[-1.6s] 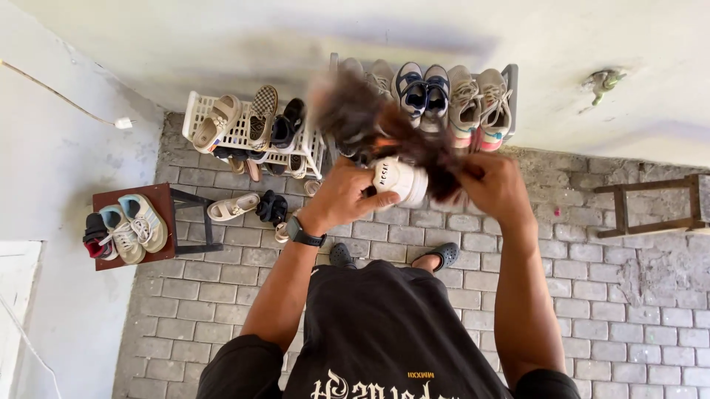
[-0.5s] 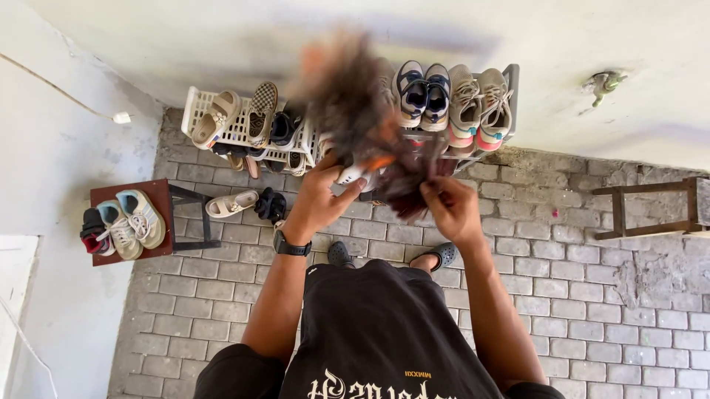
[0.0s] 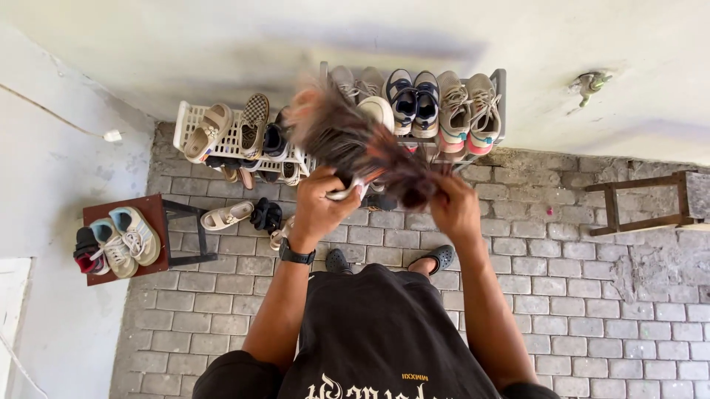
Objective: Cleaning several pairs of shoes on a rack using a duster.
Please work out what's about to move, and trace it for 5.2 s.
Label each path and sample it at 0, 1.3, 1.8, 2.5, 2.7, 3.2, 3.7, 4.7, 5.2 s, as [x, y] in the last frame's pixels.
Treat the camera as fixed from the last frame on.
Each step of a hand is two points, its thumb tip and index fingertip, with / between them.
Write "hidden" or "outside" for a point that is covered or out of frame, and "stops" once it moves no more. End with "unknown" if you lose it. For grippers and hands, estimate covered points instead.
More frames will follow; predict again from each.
brown feather duster: [364, 146] [403, 98] [343, 166] [411, 98] [352, 140] [414, 116] [436, 99] [403, 138] [457, 97]
white sneaker with red tag: [364, 150] [374, 164] [372, 151] [363, 145] [363, 143] [370, 150] [362, 141] [368, 154] [385, 120]
left hand: [357, 187]/[346, 193] [363, 175]/[359, 176] [327, 167]/[343, 163] [332, 151]/[355, 147] [332, 154]/[350, 150] [340, 156]/[359, 154] [369, 178]/[361, 174] [367, 183]/[368, 172] [365, 164]/[370, 153]
right hand: [436, 185]/[430, 175] [434, 168]/[432, 178] [415, 185]/[409, 175] [429, 165]/[430, 187] [398, 184]/[396, 182] [430, 163]/[431, 172] [449, 164]/[450, 173] [454, 174]/[454, 173] [468, 158]/[468, 164]

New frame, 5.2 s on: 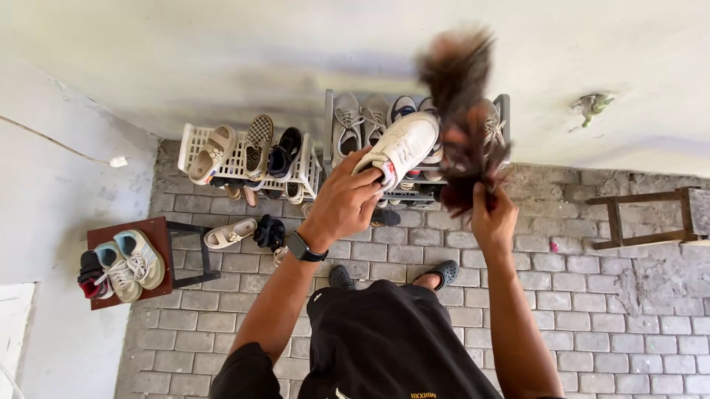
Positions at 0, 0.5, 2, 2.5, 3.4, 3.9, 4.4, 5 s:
brown feather duster: [466, 124] [499, 107] [444, 105] [375, 122] [353, 112] [358, 140] [367, 131] [409, 122]
white sneaker with red tag: [397, 152] [418, 180] [357, 139] [336, 133] [365, 164] [377, 185] [387, 189] [367, 190]
left hand: [378, 195]/[382, 185] [389, 214]/[393, 198] [357, 164]/[355, 159] [349, 161]/[347, 152] [379, 175]/[370, 170] [367, 208]/[357, 205] [388, 204]/[381, 200] [360, 179]/[363, 183]
right hand: [479, 185]/[478, 189] [463, 171]/[461, 169] [469, 168]/[470, 169] [437, 186]/[439, 180] [419, 170]/[415, 164] [431, 179]/[430, 178] [427, 191]/[427, 186] [436, 181]/[436, 182]

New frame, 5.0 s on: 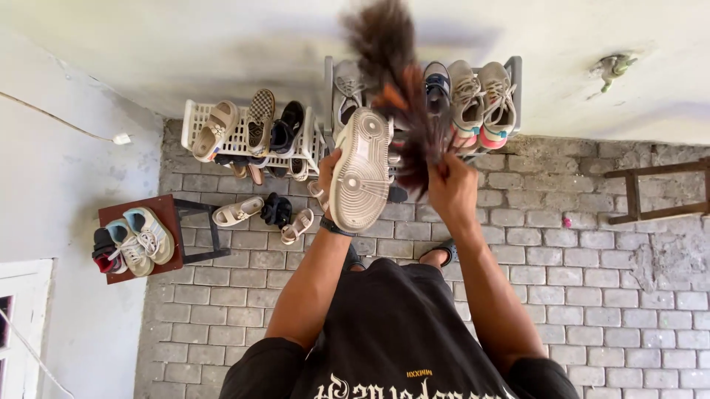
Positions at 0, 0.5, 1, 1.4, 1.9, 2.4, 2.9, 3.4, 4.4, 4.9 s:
brown feather duster: [404, 98] [375, 92] [406, 87] [403, 151] [427, 78] [362, 133] [396, 106] [392, 101] [371, 99] [421, 99]
white sneaker with red tag: [362, 170] [347, 165] [330, 126] [293, 87] [357, 110] [375, 115] hidden hidden [373, 155] [391, 169]
left hand: [354, 158]/[357, 163] [333, 148]/[340, 154] [340, 132]/[326, 144] [303, 101]/[296, 94] [328, 126]/[355, 127] [373, 149]/[369, 143] [385, 160]/[400, 145] [358, 135]/[365, 125] [346, 155]/[357, 159] [367, 181]/[379, 172]
right hand: [432, 160]/[432, 161] [425, 159]/[428, 161] [417, 155]/[413, 168] [420, 191]/[417, 199] [450, 142]/[448, 145] [444, 162]/[438, 159] [433, 171]/[434, 173] [427, 169]/[418, 153] [410, 163]/[419, 144] [397, 197]/[405, 163]

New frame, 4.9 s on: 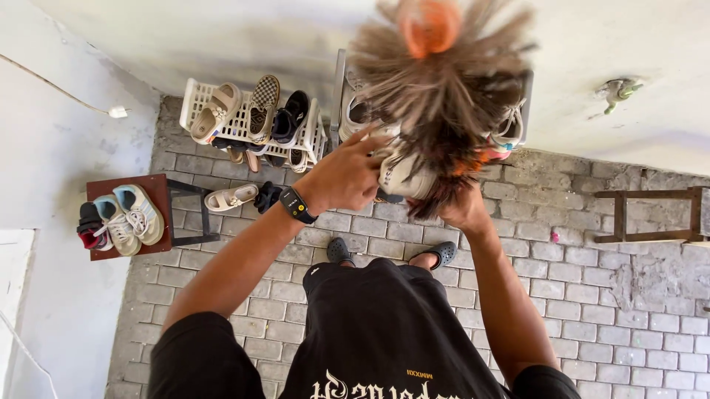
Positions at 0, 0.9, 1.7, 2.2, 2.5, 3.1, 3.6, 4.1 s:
brown feather duster: [444, 105] [482, 115] [455, 98] [402, 131] [369, 163] [387, 144] [401, 142] [434, 131]
white sneaker with red tag: [406, 173] [394, 109] [385, 130] [389, 171] [379, 143] [358, 189] [361, 193] [383, 196]
left hand: [382, 184]/[395, 175] [392, 173]/[376, 164] [387, 190]/[372, 188] [390, 199]/[375, 193] [371, 193]/[365, 201] [360, 211]/[342, 215] [346, 204]/[341, 188] [377, 213]/[368, 198]
right hand: [409, 202]/[420, 168] [471, 172]/[459, 179] [458, 156]/[455, 175] [450, 166]/[459, 180] [441, 183]/[440, 185] [436, 194]/[443, 197] [430, 198]/[435, 202] [444, 188]/[442, 197]

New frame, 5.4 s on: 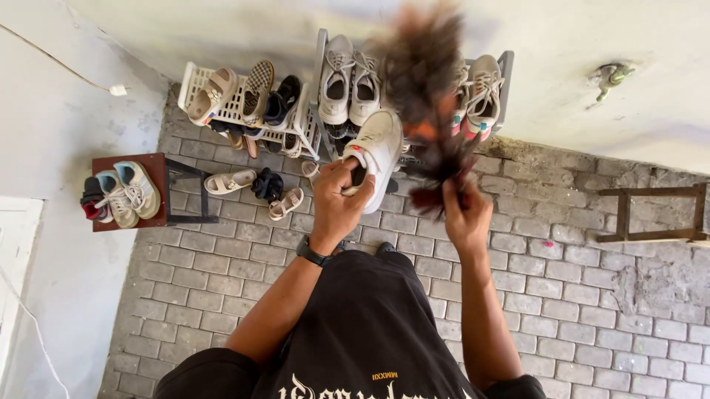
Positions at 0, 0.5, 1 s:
brown feather duster: [430, 111] [393, 153] [453, 155]
white sneaker with red tag: [373, 158] [388, 193] [422, 221]
left hand: [371, 180]/[352, 195] [390, 204]/[364, 215] [412, 239]/[404, 230]
right hand: [448, 182]/[447, 184] [445, 197]/[449, 190] [458, 215]/[459, 224]

